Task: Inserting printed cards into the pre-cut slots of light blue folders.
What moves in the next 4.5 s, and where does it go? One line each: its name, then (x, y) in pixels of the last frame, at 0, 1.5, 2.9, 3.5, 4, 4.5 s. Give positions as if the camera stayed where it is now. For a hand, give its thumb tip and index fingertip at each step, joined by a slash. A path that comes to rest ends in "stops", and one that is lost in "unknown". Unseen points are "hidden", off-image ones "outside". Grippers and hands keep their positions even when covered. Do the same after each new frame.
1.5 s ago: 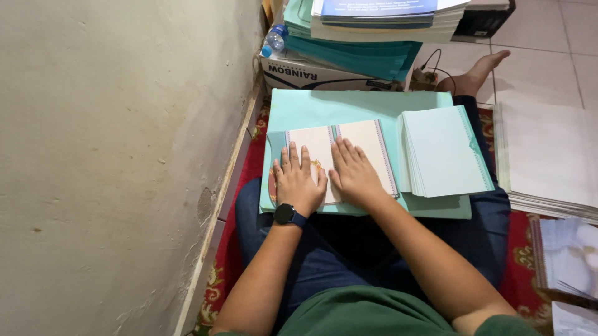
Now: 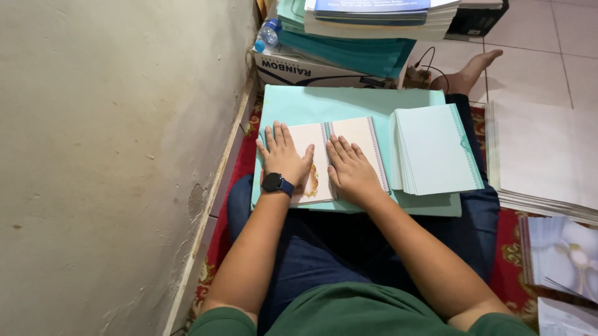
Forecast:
left hand: (313, 146)/(283, 126) (318, 164)/(298, 142) (312, 148)/(283, 127) (310, 150)/(283, 128) (324, 174)/(309, 150) (311, 156)/(292, 134)
right hand: (328, 167)/(326, 145) (326, 171)/(326, 147) (325, 175)/(326, 149) (320, 155)/(324, 134) (324, 165)/(327, 141) (322, 157)/(324, 134)

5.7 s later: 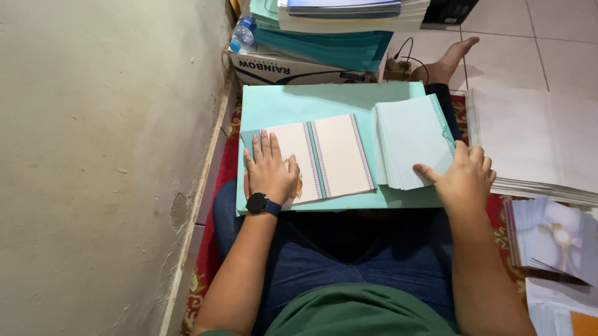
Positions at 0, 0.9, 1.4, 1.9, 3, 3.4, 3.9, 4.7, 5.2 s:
cream and teal folding card: (420, 140) (336, 169) (313, 159) stops
left hand: (292, 157)/(271, 133) (296, 163)/(293, 168) (267, 161)/(268, 165) (273, 161)/(270, 167) (279, 162)/(254, 147) (253, 170)/(250, 163) (292, 167)/(275, 150) (300, 171)/(277, 144) (300, 170)/(276, 145)
right hand: (414, 164)/(459, 144) (289, 218)/(284, 194) (329, 179)/(325, 166) (330, 178)/(330, 174) (307, 173)/(304, 151) (305, 174)/(304, 151) (304, 177)/(305, 151) (306, 174)/(311, 148) (304, 160)/(307, 136)

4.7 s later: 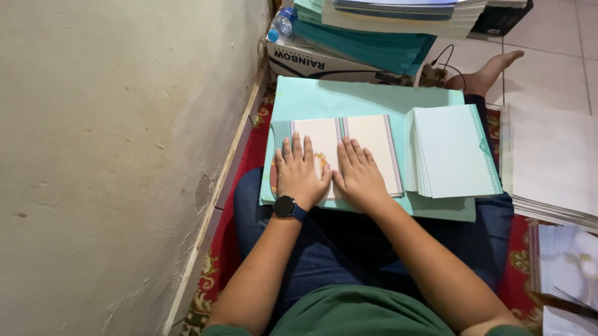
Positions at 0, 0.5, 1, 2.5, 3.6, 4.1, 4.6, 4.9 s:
left hand: (327, 168)/(307, 138) (328, 167)/(306, 138) (317, 138)/(292, 117) (326, 162)/(300, 139) (321, 147)/(295, 126) (326, 151)/(304, 128) (317, 144)/(296, 122) (324, 153)/(305, 128)
right hand: (332, 171)/(340, 146) (332, 157)/(337, 134) (332, 160)/(338, 136) (329, 151)/(338, 127) (327, 142)/(336, 119) (334, 166)/(343, 141) (338, 166)/(343, 141) (335, 161)/(342, 136)

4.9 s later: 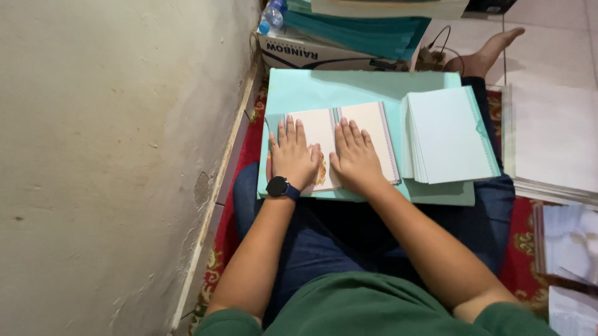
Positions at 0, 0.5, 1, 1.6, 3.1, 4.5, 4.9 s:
cream and teal folding card: (453, 134) (453, 134) (453, 134) (450, 136) (343, 149) (328, 147) (336, 150)
left hand: (319, 145)/(298, 121) (318, 147)/(301, 123) (315, 148)/(300, 125) (315, 148)/(300, 122) (325, 148)/(290, 129) (279, 138)/(281, 135) (286, 147)/(284, 148)
right hand: (330, 153)/(337, 127) (328, 151)/(336, 125) (412, 171)/(420, 157) (449, 168)/(495, 151) (321, 192)/(319, 170) (333, 174)/(347, 124) (365, 174)/(374, 162)

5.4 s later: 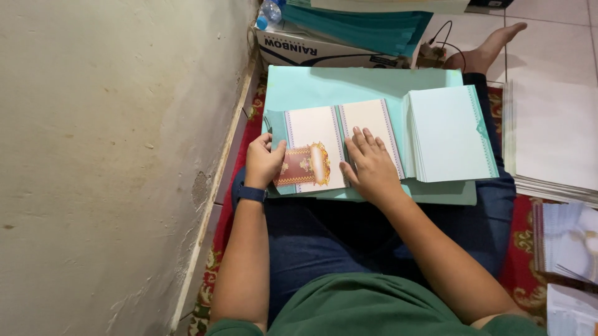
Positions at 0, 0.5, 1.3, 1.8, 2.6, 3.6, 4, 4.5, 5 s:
left hand: (283, 143)/(283, 146) (283, 144)/(282, 145) (282, 144)/(282, 145) (326, 159)/(320, 145) (324, 154)/(310, 130) (323, 153)/(309, 128) (313, 131)/(289, 110) (315, 149)/(294, 125) (315, 151)/(293, 125)
right hand: (340, 163)/(346, 140) (344, 160)/(348, 137) (341, 160)/(340, 136) (343, 159)/(338, 135) (341, 149)/(332, 125) (336, 157)/(337, 129) (338, 157)/(337, 130) (336, 151)/(337, 126) (333, 147)/(337, 121)

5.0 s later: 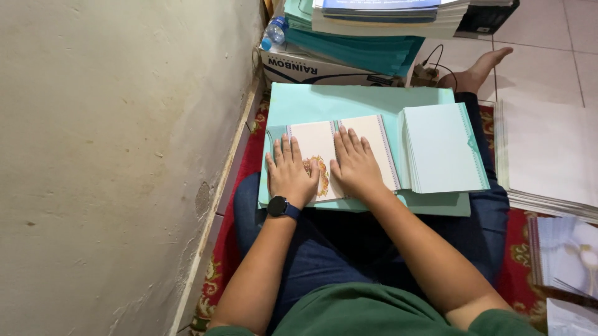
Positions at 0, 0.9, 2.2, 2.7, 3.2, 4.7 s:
left hand: (314, 163)/(294, 138) (315, 163)/(295, 139) (331, 169)/(316, 145) (326, 161)/(309, 140) (324, 164)/(311, 141) (322, 164)/(309, 142)
right hand: (331, 160)/(335, 135) (332, 179)/(337, 151) (349, 164)/(340, 140) (345, 162)/(341, 139) (331, 151)/(331, 127) (326, 153)/(338, 130)

